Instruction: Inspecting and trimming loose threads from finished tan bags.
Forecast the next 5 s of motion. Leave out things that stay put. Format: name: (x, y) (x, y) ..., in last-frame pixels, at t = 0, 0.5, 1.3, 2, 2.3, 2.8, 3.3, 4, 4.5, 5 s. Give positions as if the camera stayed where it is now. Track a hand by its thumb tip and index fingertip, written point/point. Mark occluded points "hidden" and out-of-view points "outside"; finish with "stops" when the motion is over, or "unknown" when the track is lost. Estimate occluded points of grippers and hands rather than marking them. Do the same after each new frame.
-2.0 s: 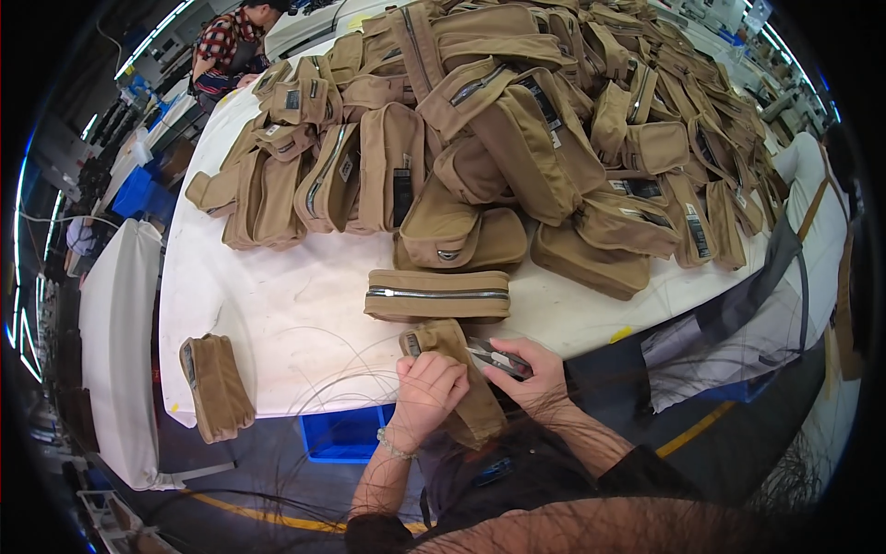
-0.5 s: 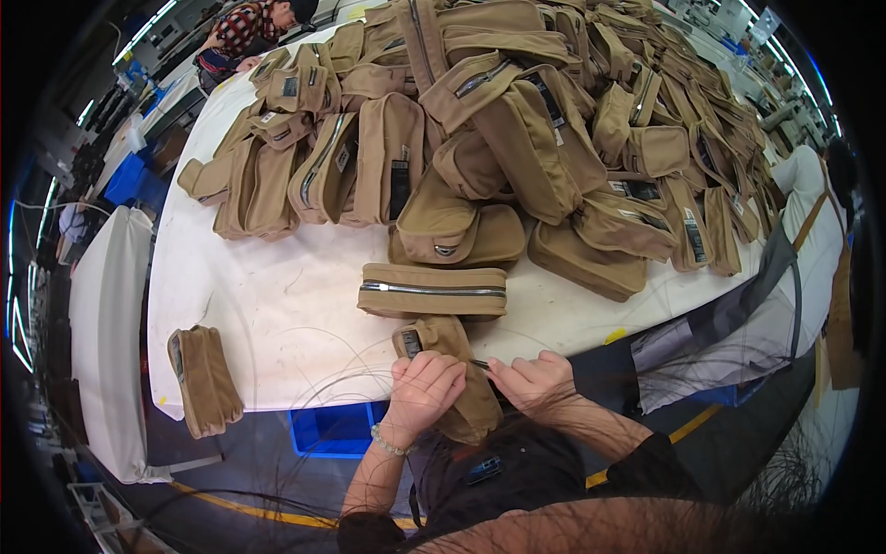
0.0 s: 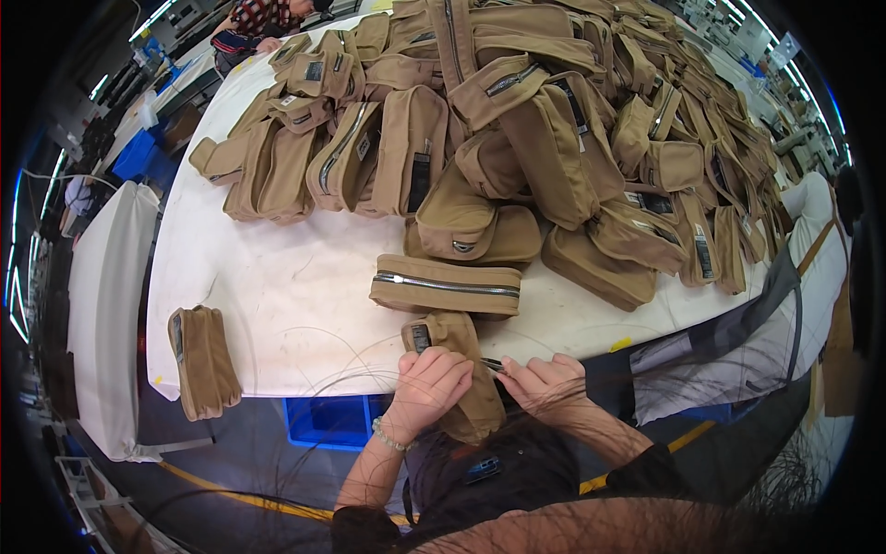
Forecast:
tan zippered pouch: (455, 377) (454, 377) (455, 378) (455, 378) (456, 378) (456, 378) (455, 378) (455, 379) (452, 379) (432, 373)
metal thread snips: (493, 364) (493, 364) (492, 362) (492, 362) (494, 363) (500, 365) (496, 363) (534, 356) (520, 381) (501, 380)
left hand: (466, 374)/(469, 364) (467, 373)/(469, 363) (468, 375)/(470, 364) (468, 374)/(470, 364) (467, 375)/(470, 366) (466, 375)/(470, 367) (467, 375)/(471, 368) (466, 375)/(468, 368) (469, 386)/(467, 378) (456, 407)/(452, 383)
right hand: (506, 375)/(509, 362) (504, 374)/(507, 361) (504, 374)/(506, 360) (504, 373)/(506, 358) (505, 373)/(506, 357) (509, 374)/(509, 356) (507, 373)/(507, 358) (521, 364)/(522, 347) (492, 395)/(496, 392) (474, 390)/(477, 393)

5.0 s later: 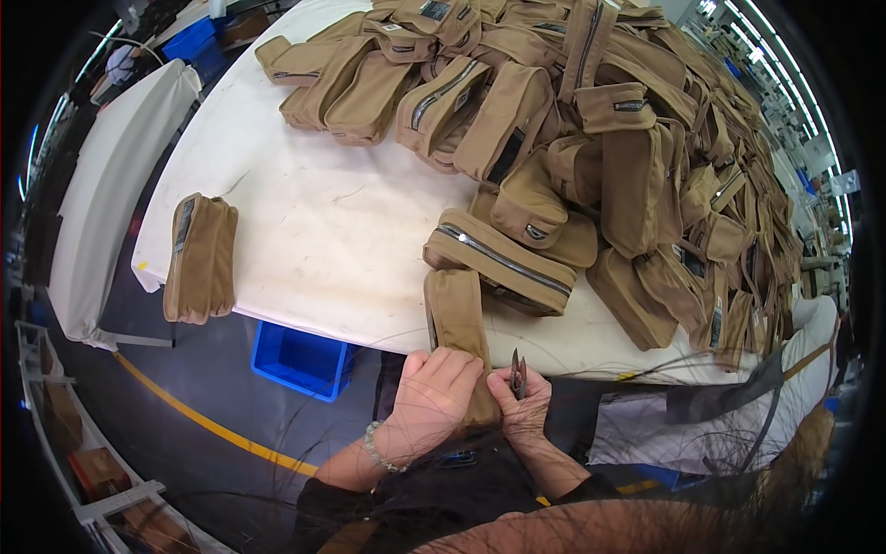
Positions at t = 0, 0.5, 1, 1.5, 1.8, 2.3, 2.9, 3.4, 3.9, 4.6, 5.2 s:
tan zippered pouch: (458, 346) (458, 344) (460, 344) (465, 344) (466, 345) (465, 345) (466, 344) (465, 345) (462, 347) (479, 330) (478, 329)
metal thread snips: (518, 374) (516, 368) (528, 367) (511, 373) (512, 370) (506, 369) (506, 369) (552, 370) (519, 381) (541, 318) (528, 331)
left hand: (471, 388)/(477, 363) (475, 371)/(477, 363) (474, 366)/(475, 365) (483, 368)/(484, 360) (485, 366)/(485, 361) (481, 366)/(484, 361) (480, 367)/(483, 363) (432, 401)/(416, 394) (437, 379)/(461, 361) (449, 401)/(446, 384) (455, 341)/(456, 337)
right hand: (488, 376)/(489, 379) (488, 368)/(489, 374) (522, 376)/(534, 348) (522, 385)/(528, 365) (523, 383)/(528, 363) (516, 383)/(521, 363) (518, 384)/(521, 365) (538, 376)/(546, 354) (492, 391)/(500, 378) (523, 330)/(532, 319) (527, 331)/(519, 314)

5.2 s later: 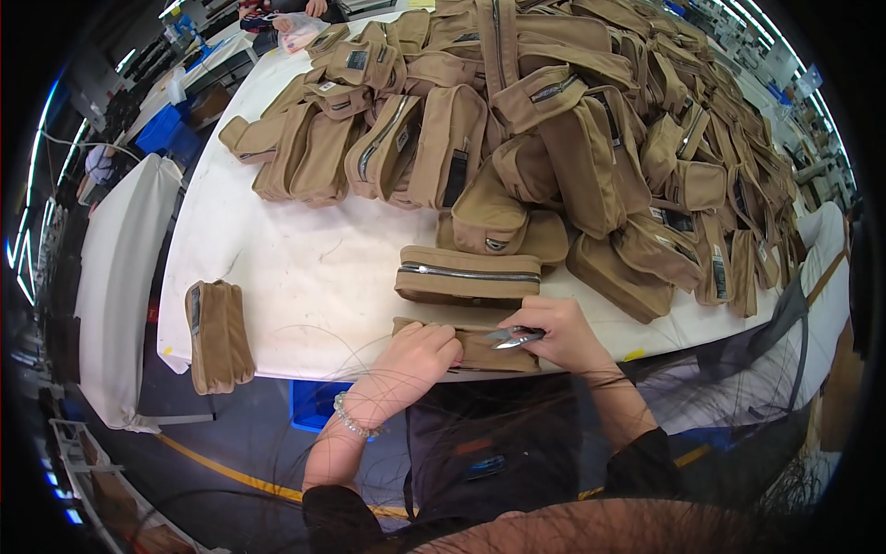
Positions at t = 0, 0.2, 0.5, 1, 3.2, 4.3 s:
metal thread snips: (516, 337) (515, 337) (514, 336) (494, 354) (477, 358) (481, 354)
right hand: (516, 337)/(503, 323) (516, 338)/(502, 323) (515, 339)/(503, 325) (492, 365)/(510, 349) (479, 369)/(495, 352) (482, 362)/(503, 349)

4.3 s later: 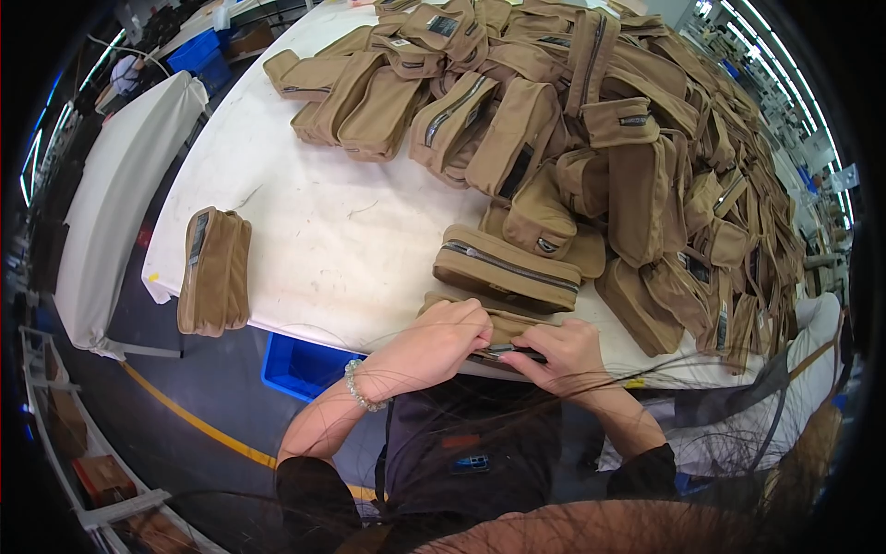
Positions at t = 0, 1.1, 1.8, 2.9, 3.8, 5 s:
metal thread snips: (507, 350) (503, 352) (498, 366) (600, 343) (594, 357) (550, 394)
left hand: (481, 343)/(478, 340) (483, 346)/(480, 340) (479, 351)/(477, 345) (437, 413)/(421, 399) (467, 405)/(462, 397) (475, 347)/(470, 323)
right hand: (505, 359)/(530, 350) (501, 361)/(522, 352) (498, 374)/(520, 363) (583, 339)/(590, 328) (581, 359)/(586, 335) (528, 386)/(541, 365)

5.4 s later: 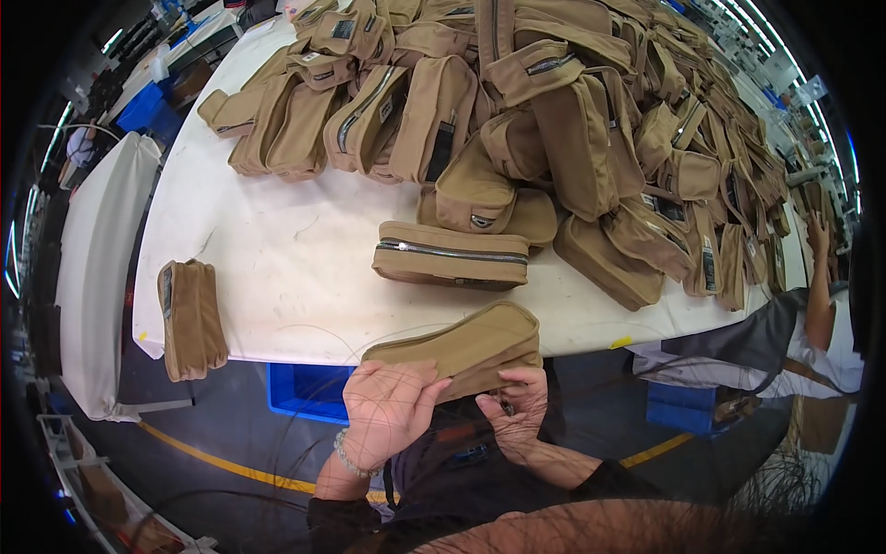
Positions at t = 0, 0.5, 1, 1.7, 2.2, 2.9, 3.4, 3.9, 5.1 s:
tan zippered pouch: (454, 355) (464, 354) (413, 322) (445, 343) (457, 357) (463, 392) (406, 356) (399, 364) (401, 364)
metal thread snips: (504, 403) (512, 392) (532, 347) (513, 331) (517, 331) (523, 330) (493, 347) (480, 357) (463, 322)
left hand: (436, 378)/(428, 369) (430, 358)/(419, 358) (370, 324)/(375, 335) (410, 342)/(407, 334) (419, 351)/(419, 334) (439, 337)/(443, 328) (449, 351)/(438, 316) (450, 336)/(436, 312) (440, 316)/(439, 315)
right hand: (475, 398)/(504, 369) (487, 377)/(515, 349) (510, 346)/(510, 342) (490, 336)/(510, 302) (479, 353)/(511, 303) (489, 338)/(493, 324) (461, 346)/(483, 331) (454, 366)/(468, 347) (473, 332)/(470, 311)

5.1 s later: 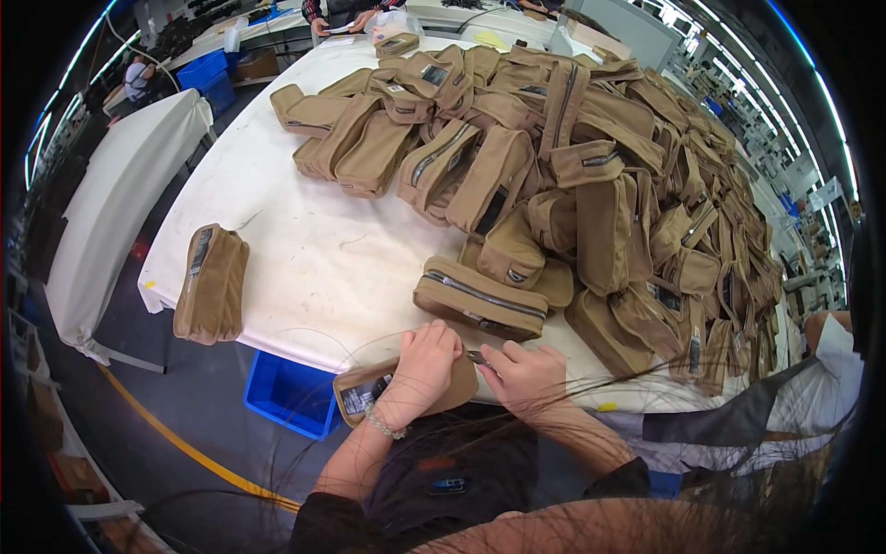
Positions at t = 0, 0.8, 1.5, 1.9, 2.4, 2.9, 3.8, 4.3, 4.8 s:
tan zippered pouch: (408, 386) (408, 384) (408, 387) (407, 385) (410, 387) (410, 389) (426, 388) (434, 382) (444, 391)
metal thread snips: (479, 359) (484, 354) (474, 349) (501, 333) (501, 357) (505, 357) (529, 383) (530, 371) (538, 364)
left hand: (456, 352)/(456, 350) (451, 357)/(453, 353) (452, 357)/(453, 355) (453, 355)/(452, 352) (480, 387)/(472, 388) (459, 491)/(461, 487) (371, 421)/(356, 409) (382, 405)/(379, 394) (376, 356)/(383, 371)
right hand: (485, 369)/(488, 350) (491, 364)/(495, 348) (481, 362)/(481, 344) (509, 346)/(509, 334) (470, 373)/(490, 364) (477, 372)/(491, 363) (495, 387)/(516, 382) (505, 383)/(501, 372) (509, 375)/(511, 371)

